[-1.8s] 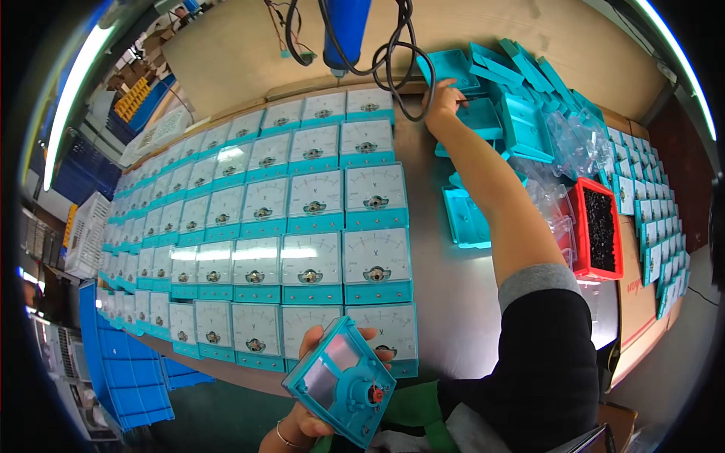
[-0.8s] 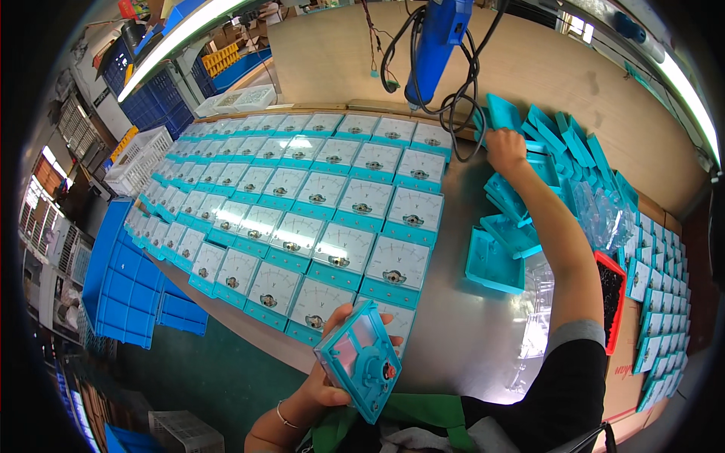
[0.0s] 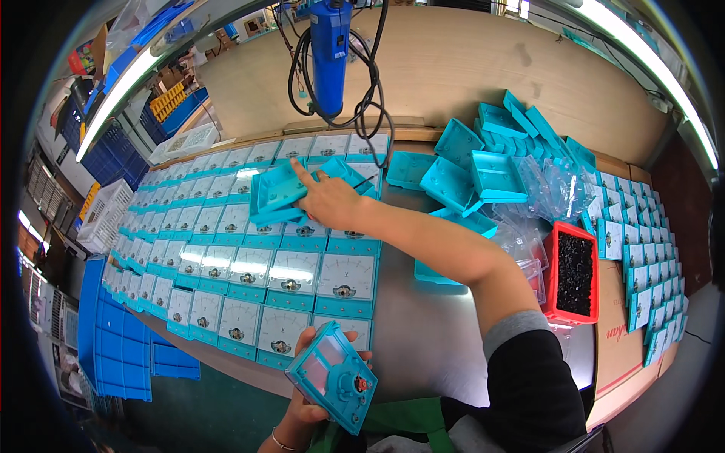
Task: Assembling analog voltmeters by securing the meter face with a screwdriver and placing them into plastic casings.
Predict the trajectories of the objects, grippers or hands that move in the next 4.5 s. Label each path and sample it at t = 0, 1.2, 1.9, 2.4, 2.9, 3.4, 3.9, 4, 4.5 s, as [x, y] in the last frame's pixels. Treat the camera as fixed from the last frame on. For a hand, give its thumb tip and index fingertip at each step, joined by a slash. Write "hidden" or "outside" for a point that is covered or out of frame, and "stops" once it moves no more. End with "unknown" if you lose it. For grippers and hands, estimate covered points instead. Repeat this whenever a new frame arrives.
teal voltmeter face assembly: [332, 377] [309, 393] [309, 379] [288, 351] [299, 351] [344, 376] [383, 399] [367, 397] [361, 388]
red-handled screwdriver: [362, 182] [321, 227] hidden hidden hidden hidden [478, 364] [474, 372] hidden
teal plastic casing: [439, 272] [439, 272] [439, 272] [439, 272] [439, 272] [443, 261] [440, 343] [427, 344] [423, 355]
teal plastic casing: [279, 190] [251, 239] [257, 256] stops
teal plastic casing: [344, 176] [351, 190] stops
teal plastic casing: hidden hidden hidden [383, 132] [296, 166] [302, 163] stops
teal plastic casing: [410, 170] [410, 170] [418, 167] [381, 123] [336, 145] [336, 134] stops
left hand: [322, 412]/[313, 326] [304, 424]/[325, 329] [296, 401]/[329, 309] [280, 380]/[317, 297] [288, 379]/[323, 299] [322, 396]/[364, 314] [373, 423]/[388, 337] [354, 415]/[373, 332] [366, 406]/[367, 325]
right hand: [317, 209]/[311, 208] [285, 270]/[262, 270] [430, 187]/[427, 180] [409, 150]/[410, 149] [326, 178]/[317, 165] [464, 288]/[466, 287] [461, 359]/[451, 352] [448, 390]/[440, 379] [439, 369]/[432, 324]

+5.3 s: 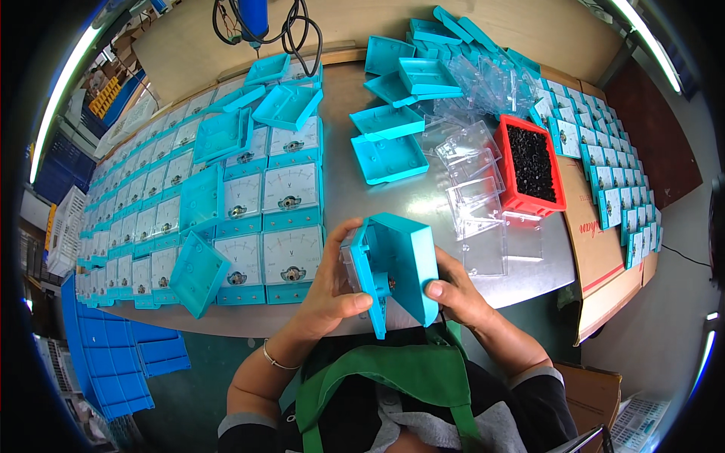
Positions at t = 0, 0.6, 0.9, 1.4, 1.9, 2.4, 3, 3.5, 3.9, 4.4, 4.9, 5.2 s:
teal voltmeter face assembly: [365, 275] [361, 244] [402, 248] [353, 63] [346, 76] [335, 69] stops
teal voltmeter face assembly: hidden hidden hidden hidden hidden [614, 197] [616, 205] [429, 242] [434, 275] [445, 281] [395, 250] [376, 260]
red-handled screwdriver: hidden [437, 277] [471, 245] [494, 209] [525, 245] [560, 247] [530, 252] [486, 259] [483, 260] [492, 276] [494, 297] [469, 312]
teal plastic casing: [406, 264] [378, 229] [426, 216] [362, 70] [357, 86] hidden hidden hidden hidden hidden hidden hidden
clear plastic meter cover: hidden hidden hidden [485, 255] [485, 255] [485, 255] [485, 255] hidden hidden hidden [473, 272] [460, 268]
left hand: [373, 302]/[358, 219] [383, 282]/[347, 220] [409, 308]/[419, 259] [344, 74]/[354, 49] [345, 86]/[355, 68] [354, 110]/[365, 91] [398, 294]/[416, 270] [391, 239]/[410, 230] [420, 285]/[417, 265] [424, 308]/[421, 277] [379, 278]/[368, 242] [365, 289]/[355, 249]
right hand: [430, 287]/[404, 242] [397, 310]/[415, 230] [438, 237]/[429, 217] [474, 192]/[457, 180] [509, 237]/[501, 225] [547, 239]/[555, 224] [617, 217]/[620, 217] [459, 273]/[460, 251] [511, 235]/[499, 232] [520, 253]/[504, 245] [466, 302]/[473, 285] [457, 316]/[471, 310]

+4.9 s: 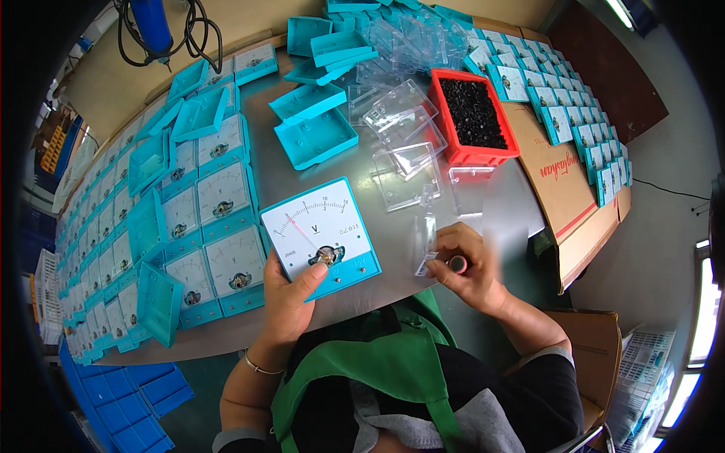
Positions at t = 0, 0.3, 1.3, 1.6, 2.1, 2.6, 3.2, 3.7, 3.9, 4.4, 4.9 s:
teal voltmeter face assembly: [321, 238] [303, 253] [328, 231] [308, 230] [296, 237] [306, 235] [330, 226] [321, 223] [307, 234] [317, 256] [332, 263]
red-handled screwdriver: [457, 264] [434, 284] [473, 126] [464, 163] [392, 243] [367, 226] [415, 211] [415, 209] [413, 191] [407, 223] [389, 245]
clear plastic meter cover: [426, 241] [412, 239] [374, 220] [374, 220] [374, 220] [374, 220] [374, 220] [374, 220] [374, 220] [339, 207] [341, 243]
left hand: [323, 268]/[307, 232] [312, 282]/[295, 242] [325, 256]/[323, 234] [313, 256]/[311, 234] [308, 262]/[306, 238] [313, 257]/[312, 235] [318, 239]/[329, 221] [322, 237]/[330, 221] [319, 254]/[321, 234] [304, 259]/[323, 247] [296, 253]/[338, 245]
right hand: [427, 274]/[430, 255] [422, 290]/[436, 280] [475, 133]/[475, 128] [448, 168]/[443, 160] [396, 244]/[396, 240] [387, 242]/[376, 229] [396, 193]/[390, 187] [388, 224]/[390, 225] [390, 217]/[375, 205] [384, 260]/[357, 209] [376, 274]/[347, 238]

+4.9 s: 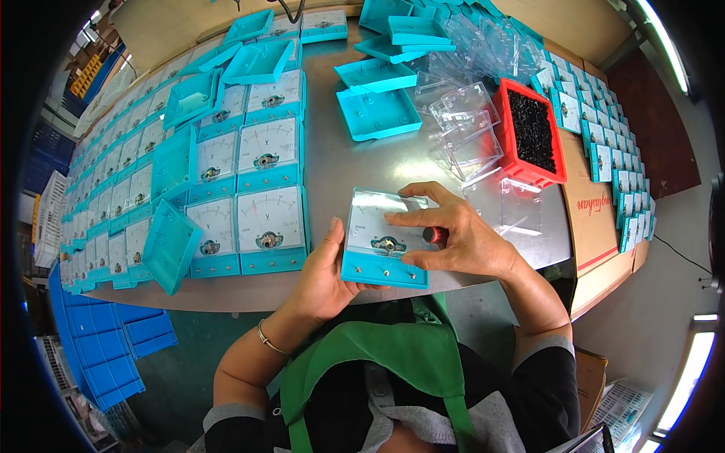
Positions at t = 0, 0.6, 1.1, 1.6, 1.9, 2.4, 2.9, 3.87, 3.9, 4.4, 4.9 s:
teal voltmeter face assembly: [385, 241] [400, 243] [405, 254] [402, 255] [406, 254] [386, 222] [315, 262] [321, 246] [321, 246] [354, 237] [358, 216]
red-handled screwdriver: [434, 236] hidden hidden hidden hidden hidden [371, 185] hidden hidden hidden [433, 192]
teal plastic casing: [378, 113] [378, 113] [378, 113] [378, 113] [378, 113] [378, 113] [369, 142] [374, 218] [374, 218] [374, 227] [386, 185]
clear plastic meter cover: [387, 223] [402, 230] [407, 239] [406, 242] [408, 240] [372, 212] [295, 246] [297, 229] [297, 229] [340, 226] [360, 202]
left hand: [335, 223]/[379, 225] [387, 272]/[395, 236] [387, 276]/[400, 243] [384, 273]/[399, 246] [388, 272]/[404, 247] [383, 258]/[318, 166] [336, 294]/[306, 186] [338, 261]/[311, 173] [338, 260]/[312, 172] [385, 279]/[342, 176] [374, 281]/[377, 225]
right hand: [413, 262]/[394, 219] [411, 270]/[402, 263] [404, 278]/[396, 270] [401, 280]/[393, 272] [405, 274]/[397, 266] [398, 267]/[422, 254] [372, 183]/[375, 176] [407, 237]/[375, 187] [406, 240]/[375, 189] [387, 282]/[373, 198] [397, 200]/[392, 180]

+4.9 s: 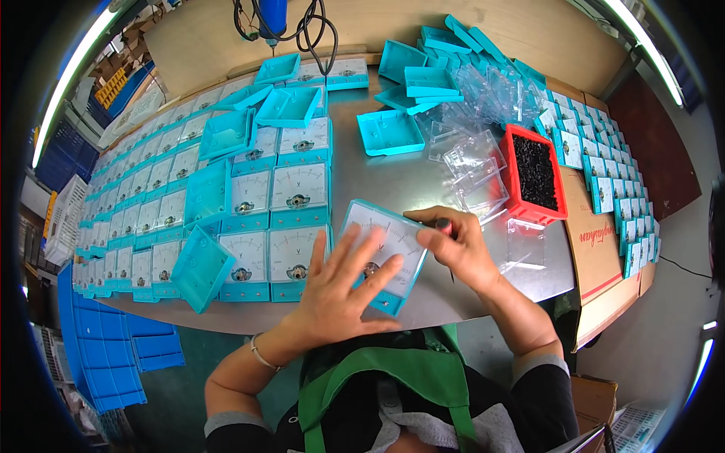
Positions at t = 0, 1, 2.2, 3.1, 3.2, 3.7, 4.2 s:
teal voltmeter face assembly: [382, 255] [358, 118] [352, 100] stops
teal voltmeter face assembly: hidden [612, 185] [469, 197] [428, 277] [436, 280] [407, 267] [379, 258]
red-handled screwdriver: [445, 234] [474, 225] hidden [484, 259] [466, 261] [488, 281] [470, 287]
teal plastic casing: [406, 229] [373, 133] hidden hidden hidden hidden hidden
clear plastic meter cover: [384, 243] [357, 111] [351, 95] stops
clear plastic meter cover: hidden hidden hidden hidden hidden [495, 240] [430, 266]
left hand: [392, 313]/[397, 263] [353, 142]/[362, 109] [436, 182]/[458, 193] [418, 291]/[425, 278] [424, 299]/[428, 280] [392, 289]/[393, 265] [369, 284]/[368, 257]
right hand: [415, 242]/[410, 224] [461, 235]/[457, 212] [486, 244]/[481, 226] [490, 255]/[480, 252] [487, 216]/[474, 229] [481, 273]/[488, 268] [449, 288]/[448, 292]

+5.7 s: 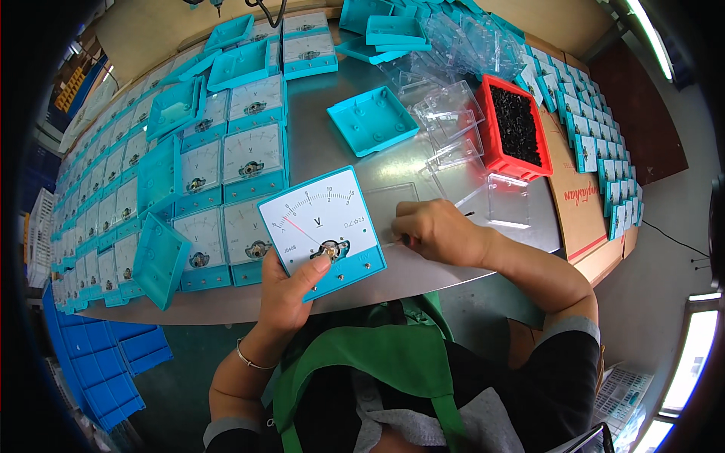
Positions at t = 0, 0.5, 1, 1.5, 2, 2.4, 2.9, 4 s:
teal voltmeter face assembly: [322, 232] [317, 224] [316, 228] [319, 227] [320, 226] [316, 231] [317, 225] [341, 238]
red-handled screwdriver: [408, 239] [412, 191] [440, 203] [437, 204] [435, 207] [431, 207] [431, 194] [404, 223]
clear plastic meter cover: [392, 212] [392, 212] [392, 212] [392, 212] [392, 212] [392, 212] [392, 212] [342, 211]
left hand: [324, 260]/[319, 230] [315, 250]/[310, 220] [311, 252]/[308, 220] [314, 251]/[312, 221] [313, 253]/[308, 218] [309, 261]/[305, 224] [323, 256]/[320, 226] [290, 233]/[330, 225]
right hand: [408, 243]/[405, 237] [385, 212]/[380, 179] [416, 194]/[402, 188] [413, 210]/[405, 208] [404, 202]/[396, 194] [397, 224]/[391, 225] [407, 185]/[399, 177] [379, 262]/[366, 202]

